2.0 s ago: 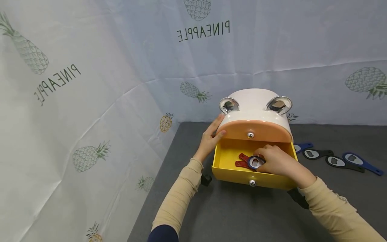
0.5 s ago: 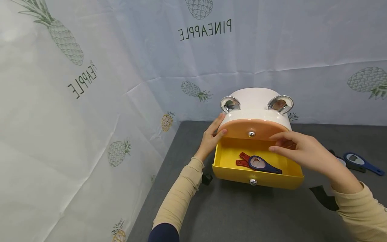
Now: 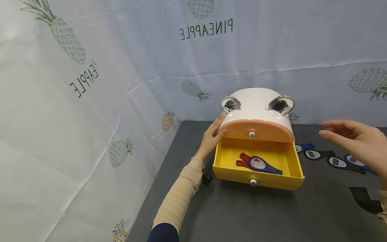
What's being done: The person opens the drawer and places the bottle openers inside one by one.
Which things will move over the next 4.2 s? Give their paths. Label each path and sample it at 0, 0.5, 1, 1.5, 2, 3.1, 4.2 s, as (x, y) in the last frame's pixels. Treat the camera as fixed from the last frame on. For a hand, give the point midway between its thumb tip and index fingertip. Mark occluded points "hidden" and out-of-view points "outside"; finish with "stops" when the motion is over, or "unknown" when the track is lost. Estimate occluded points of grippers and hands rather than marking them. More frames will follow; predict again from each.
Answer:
black bottle opener: (345, 165) (345, 165) (345, 165) (345, 165) (344, 164) (339, 153) (299, 143)
right hand: (325, 130) (344, 137) (346, 147) (344, 158) (342, 163) (339, 148) (294, 144)

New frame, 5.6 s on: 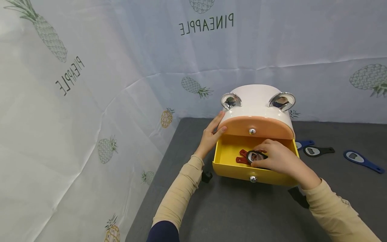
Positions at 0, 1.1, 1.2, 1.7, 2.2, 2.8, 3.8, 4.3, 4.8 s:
yellow drawer: (257, 163) (257, 163) (257, 163) (257, 163) (257, 163) (257, 162) (255, 152) (256, 145) (256, 143)
right hand: (253, 160) (255, 154) (256, 154) (259, 169) (258, 181) (255, 185) (252, 167) (253, 155) (254, 149)

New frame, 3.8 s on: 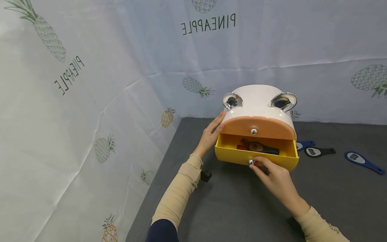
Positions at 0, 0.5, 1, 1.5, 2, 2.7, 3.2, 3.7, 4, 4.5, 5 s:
yellow drawer: (256, 152) (257, 145) stops
right hand: (253, 167) (255, 155) (255, 149) (255, 149) (258, 154) (253, 159) (253, 159) (253, 158) (253, 159) (252, 162) (253, 167)

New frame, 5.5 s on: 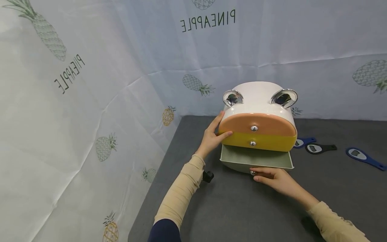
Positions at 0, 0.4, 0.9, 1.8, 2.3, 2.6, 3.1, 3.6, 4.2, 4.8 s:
pale green drawer: (256, 161) (256, 165) stops
right hand: (253, 176) (253, 185) (254, 194) (254, 195) (265, 187) (282, 171) (304, 153) (292, 156) (290, 161) (296, 167)

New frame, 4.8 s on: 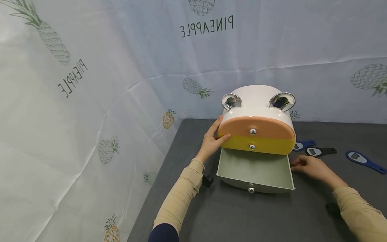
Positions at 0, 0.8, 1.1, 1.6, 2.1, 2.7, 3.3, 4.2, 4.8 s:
black bottle opener: (291, 166) (295, 172) (299, 175) (307, 177) (314, 167) (286, 161) (255, 161) (250, 171) (252, 174)
right hand: (295, 170) (304, 176) (310, 180) (323, 184) (332, 175) (302, 168) (267, 168) (260, 175) (265, 181)

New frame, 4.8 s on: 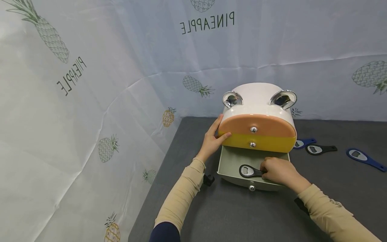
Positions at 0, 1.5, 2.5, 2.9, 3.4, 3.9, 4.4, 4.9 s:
right hand: (266, 179) (307, 144) (321, 145) (324, 150) stops

